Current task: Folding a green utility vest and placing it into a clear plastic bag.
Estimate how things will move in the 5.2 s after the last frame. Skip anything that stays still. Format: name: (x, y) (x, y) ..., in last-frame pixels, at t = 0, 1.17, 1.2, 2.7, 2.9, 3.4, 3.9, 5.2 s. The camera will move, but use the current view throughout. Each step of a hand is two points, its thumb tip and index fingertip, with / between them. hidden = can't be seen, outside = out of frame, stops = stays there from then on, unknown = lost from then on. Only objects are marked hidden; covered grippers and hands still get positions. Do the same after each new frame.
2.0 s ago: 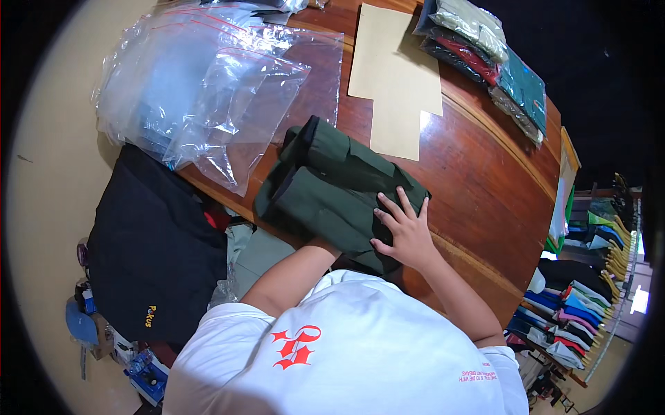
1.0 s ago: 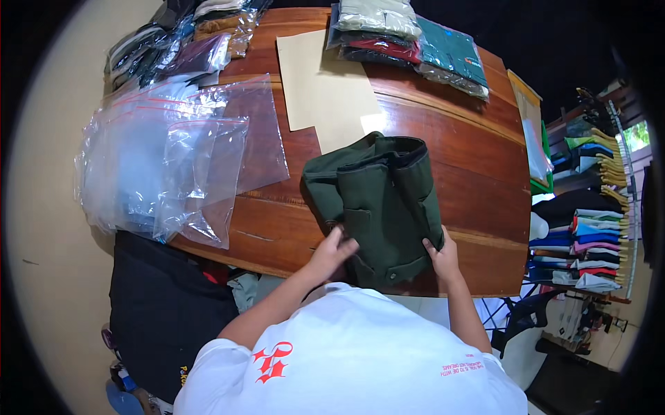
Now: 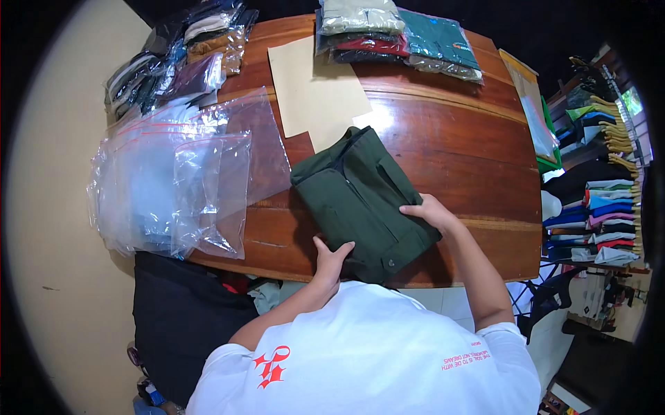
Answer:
green utility vest: (363, 203) (373, 216) (372, 216) (372, 205) (373, 202) (370, 205) (376, 212) (378, 207)
left hand: (351, 241)/(331, 232) (344, 262)/(348, 232) (332, 253)/(335, 220) (365, 218)/(365, 189) (364, 207)/(365, 181) (341, 199)/(346, 176) (347, 179)/(334, 174) (337, 175)/(328, 172)
right hand: (401, 213)/(399, 203) (412, 246)/(414, 235) (408, 248)/(410, 237) (415, 210)/(422, 194) (426, 212)/(438, 200) (380, 167)/(388, 161) (369, 162)/(380, 171) (354, 178)/(357, 151)

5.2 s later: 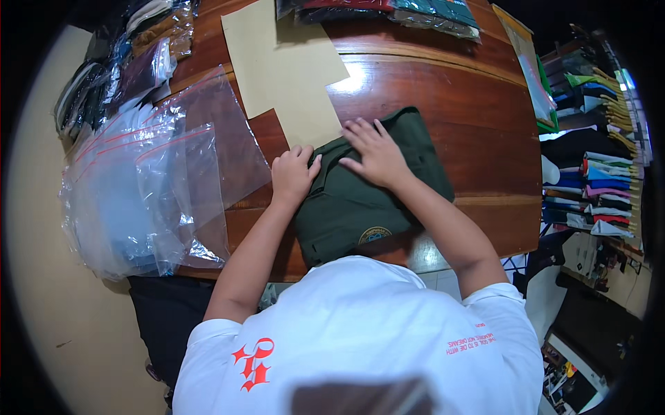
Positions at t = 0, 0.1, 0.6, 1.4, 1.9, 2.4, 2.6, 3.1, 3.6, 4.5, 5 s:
green utility vest: (371, 191) (371, 191) (373, 186) (368, 187) (364, 190) (361, 185) (362, 186) (380, 199) (379, 186) (373, 223) (391, 228)
clear plastic zip bag: (182, 197) (182, 197) (182, 197) (182, 197) (182, 197) (182, 197) (182, 197) (182, 197) (182, 197) (182, 197) (199, 198)
left hand: (319, 157)/(309, 155) (319, 157)/(309, 154) (320, 156)/(309, 153) (320, 154)/(310, 150) (342, 216)/(349, 186) (343, 230)/(348, 192) (322, 269)/(328, 217) (326, 235)/(323, 215) (324, 207)/(319, 199) (256, 163)/(241, 159) (175, 142)/(174, 136)
right hand: (340, 162)/(340, 129) (350, 154)/(354, 124) (408, 121)/(404, 102) (427, 197)/(431, 186) (367, 211)/(358, 183) (425, 216)/(407, 198) (427, 211)/(411, 196) (437, 209)/(423, 194) (400, 219)/(394, 179) (398, 234)/(392, 218) (414, 254)/(412, 235)

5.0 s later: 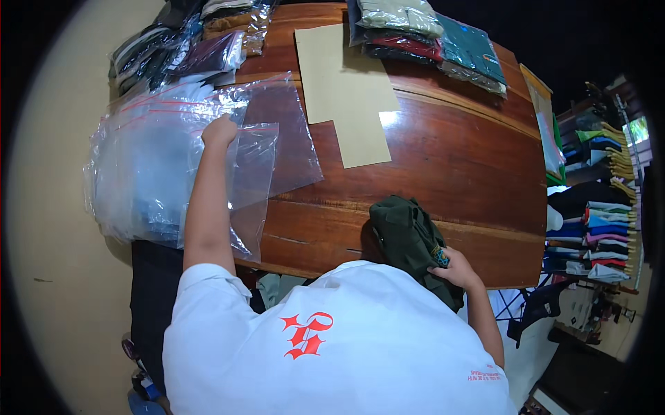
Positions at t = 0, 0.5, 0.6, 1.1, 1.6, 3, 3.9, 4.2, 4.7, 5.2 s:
green utility vest: (414, 246) (447, 236) (457, 226) (450, 243) (407, 199) (407, 168) (410, 176) stops
clear plastic zip bag: (235, 187) (271, 167) (305, 171) (388, 186) (410, 168) (408, 169) (411, 178) (413, 179) (412, 182) (407, 181)
left hand: (229, 127)/(228, 123) (303, 147)/(299, 144) (341, 166)/(339, 158) (416, 206)/(417, 198) (445, 236)/(455, 228) (363, 236)/(366, 224) (368, 251)/(376, 241) (365, 250)/(373, 241) (344, 213)/(368, 193) (355, 198)/(389, 174)
right hand: (432, 272)/(431, 255) (463, 261)/(467, 248) (476, 260)/(480, 247) (464, 261)/(464, 250) (416, 228)/(420, 216) (396, 189)/(409, 163) (402, 193)/(409, 166) (414, 203)/(423, 178) (470, 224)/(466, 206) (445, 177)/(427, 172)

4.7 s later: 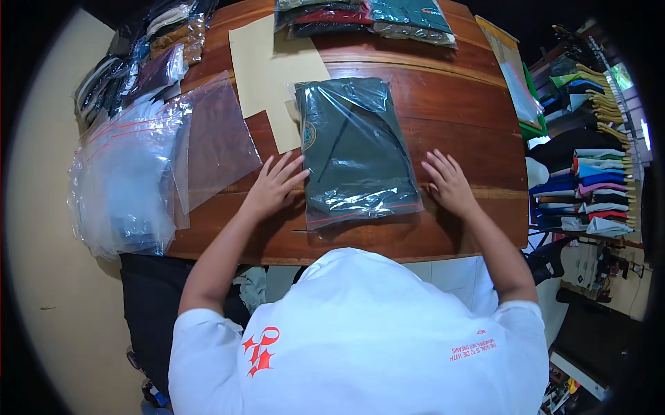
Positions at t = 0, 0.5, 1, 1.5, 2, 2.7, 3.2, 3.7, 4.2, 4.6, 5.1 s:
green utility vest: (354, 147) (351, 150) (351, 137) (354, 157) (355, 151) (351, 155) (352, 157) (363, 164) (385, 163) (404, 231) (428, 258)
clear plastic zip bag: (355, 151) (352, 152) (351, 139) (355, 164) (354, 154) (351, 157) (352, 160) (363, 164) (385, 163) (404, 229) (429, 255)
left hand: (292, 195)/(308, 171) (302, 178)/(331, 148) (316, 145)/(316, 145) (309, 180)/(306, 172) (322, 142)/(293, 132) (364, 157)/(364, 126) (354, 155)/(350, 123) (299, 171)/(288, 163) (165, 139)/(143, 154) (402, 253)/(406, 163) (453, 215)/(453, 207)
right hand: (432, 187)/(421, 167) (393, 141)/(371, 138) (386, 145)/(378, 135) (394, 173)/(394, 168) (390, 173)/(404, 161) (366, 153)/(372, 123) (394, 132)/(403, 123) (440, 169)/(438, 167) (565, 142)/(552, 136) (485, 183)/(474, 187) (473, 201)/(477, 202)

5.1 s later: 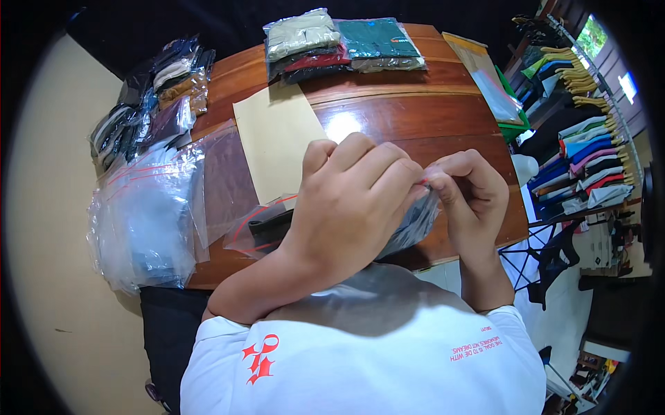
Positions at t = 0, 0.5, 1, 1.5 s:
green utility vest: (400, 228) (399, 236) (399, 235) (386, 235)
clear plastic zip bag: (400, 225) (399, 231) (399, 231) (386, 232)
left hand: (411, 190)/(405, 181) (408, 201)/(405, 187) (389, 197)/(386, 192) (383, 214)/(382, 203)
right hand: (426, 177)/(430, 177) (427, 194)/(432, 187) (433, 203)/(437, 198) (425, 208)/(428, 195)

